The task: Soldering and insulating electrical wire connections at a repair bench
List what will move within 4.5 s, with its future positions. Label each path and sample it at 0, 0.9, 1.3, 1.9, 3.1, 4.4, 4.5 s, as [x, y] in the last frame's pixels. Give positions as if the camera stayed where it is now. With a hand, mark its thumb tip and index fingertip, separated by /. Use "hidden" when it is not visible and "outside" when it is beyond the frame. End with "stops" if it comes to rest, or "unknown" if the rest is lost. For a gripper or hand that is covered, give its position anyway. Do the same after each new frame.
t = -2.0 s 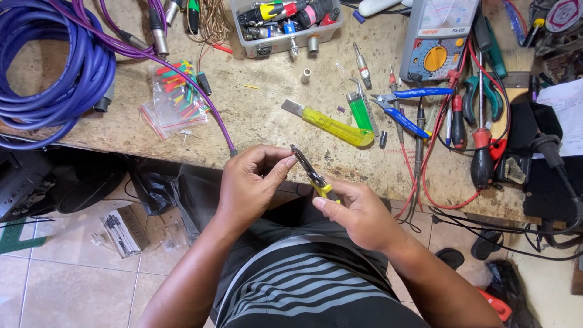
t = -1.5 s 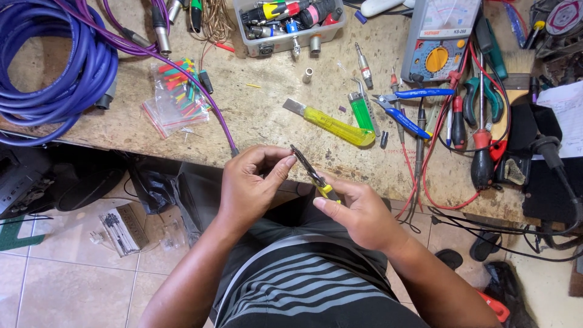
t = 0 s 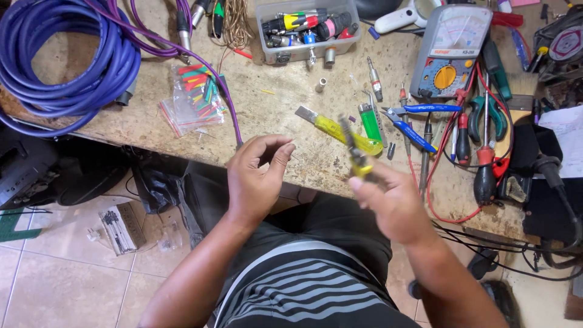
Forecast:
yellow-handled wire stripper: [358, 159] [321, 177] [322, 178] [318, 177] [305, 171] [310, 174] [309, 174]
thin purple cable: [229, 100] [230, 105] [231, 106] [229, 104] [229, 102] [220, 116] [220, 117]
right hand: [355, 181]/[349, 178] [320, 195]/[312, 191] [317, 194]/[314, 164] [313, 193]/[312, 162] [303, 188]/[312, 146] [316, 188]/[311, 194] [315, 189]/[313, 197]

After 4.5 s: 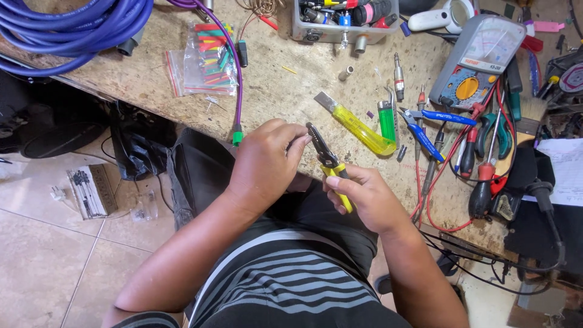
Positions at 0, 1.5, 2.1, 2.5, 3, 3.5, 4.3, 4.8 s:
yellow-handled wire stripper: [330, 166] [429, 134] [412, 133] stops
thin purple cable: [240, 88] [235, 78] [233, 74] [232, 79] [237, 82] [238, 83] stops
blue-handled flush cutters: [424, 125] [410, 124] [428, 128] stops
left hand: [309, 138]/[307, 133] [288, 132]/[291, 124] [295, 140]/[298, 138] [296, 145]/[300, 143] [301, 145]/[302, 141] [303, 150]/[306, 150] stops
right hand: [328, 182]/[323, 189] [410, 148]/[449, 119] [332, 147]/[325, 142] [311, 145]/[306, 146] [311, 149]/[310, 143] [313, 151]/[311, 158] [312, 151]/[308, 151] [323, 145]/[323, 142]

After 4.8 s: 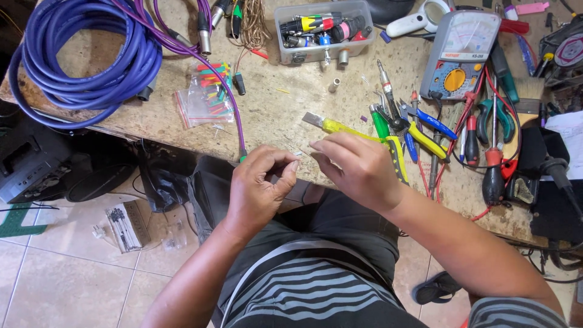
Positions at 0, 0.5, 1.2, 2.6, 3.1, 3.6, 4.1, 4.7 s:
thin purple cable: [236, 109] [235, 112] [237, 107] [248, 109] [249, 106] [246, 102] [252, 113] [247, 116]
yellow utility knife: [346, 131] [346, 131] [346, 131] [368, 107] [372, 113] stops
green lighter: [380, 122] [380, 122] [380, 122] [389, 112] stops
thin solder wire: hidden hidden hidden hidden hidden hidden [166, 212] [282, 232]
small metal connector sleeve: [334, 85] [334, 85] [334, 85] [343, 72] [353, 72] stops
left hand: [296, 162]/[297, 158] [302, 163]/[306, 158] [312, 153]/[309, 140] [341, 145]/[334, 137] [237, 185]/[260, 184] [159, 180]/[168, 180] [67, 248]/[83, 228] [259, 163]/[266, 163]
right hand: [313, 152]/[313, 149] [309, 164]/[308, 163] [330, 158]/[325, 145] [380, 134]/[391, 123] [539, 184]/[518, 165] [545, 187]/[537, 188] [245, 195]/[237, 180] [302, 150]/[301, 147]

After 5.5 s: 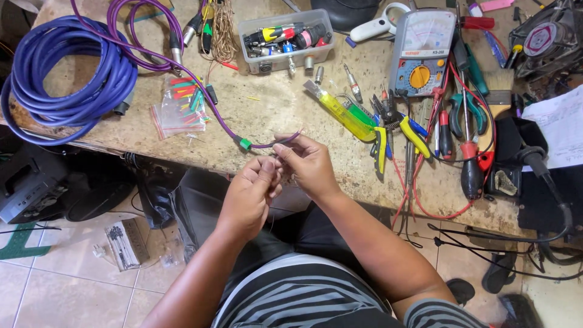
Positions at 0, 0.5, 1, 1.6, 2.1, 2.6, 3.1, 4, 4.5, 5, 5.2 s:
soldering iron: [538, 168] [538, 168] [538, 168] [538, 168] [538, 168] [538, 168] [538, 168] [560, 189] [396, 147] [360, 148] [360, 147]
thin solder wire: [272, 214] [263, 215] [256, 216] [249, 217] [249, 212] [277, 205] [276, 214] [272, 217] [270, 218] [276, 214] [275, 213]
left hand: [272, 162]/[286, 162] [285, 141]/[286, 138] [285, 146]/[280, 142] [331, 242]/[335, 248] [310, 246]/[320, 265] [287, 166]/[294, 161] [291, 135]/[293, 135] [295, 139]/[293, 144] [292, 135]/[289, 141] stops
right hand: [276, 146]/[276, 135] [290, 132]/[289, 123] [292, 132]/[290, 124] [288, 132]/[287, 129] [291, 133]/[289, 128] [292, 132]/[291, 127] [298, 132]/[296, 126] [579, 213]/[580, 206] [415, 160]/[414, 153] [380, 151]/[378, 148] [379, 151]/[376, 148]

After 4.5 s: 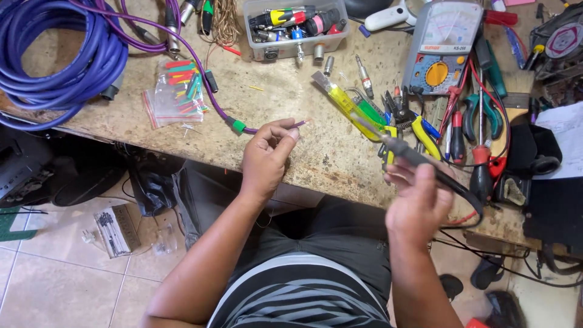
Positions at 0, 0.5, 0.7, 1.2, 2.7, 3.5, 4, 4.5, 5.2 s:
thin purple cable: [210, 96] [214, 96] [214, 96] [229, 99] [232, 100] [214, 99] stops
soldering iron: [405, 152] [368, 148] [367, 148] [566, 216] [582, 241] [390, 164] [364, 151] stops
thin solder wire: [268, 221] [274, 218] [274, 217] [271, 212] [278, 212] [274, 221] stops
right hand: [426, 168]/[425, 160] [388, 155]/[385, 152] [387, 155]/[383, 151] [569, 237]/[577, 233] [565, 242]/[567, 231] [410, 174]/[399, 168] [383, 159]/[375, 152] stops

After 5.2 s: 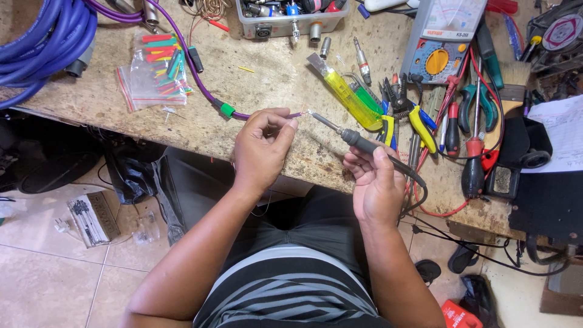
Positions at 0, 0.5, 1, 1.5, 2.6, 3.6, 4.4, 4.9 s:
right hand: [380, 150]/[370, 141] [379, 152]/[371, 141] [378, 154]/[372, 142] [376, 154]/[372, 142] [371, 163]/[371, 147] [373, 161]/[372, 147] stops

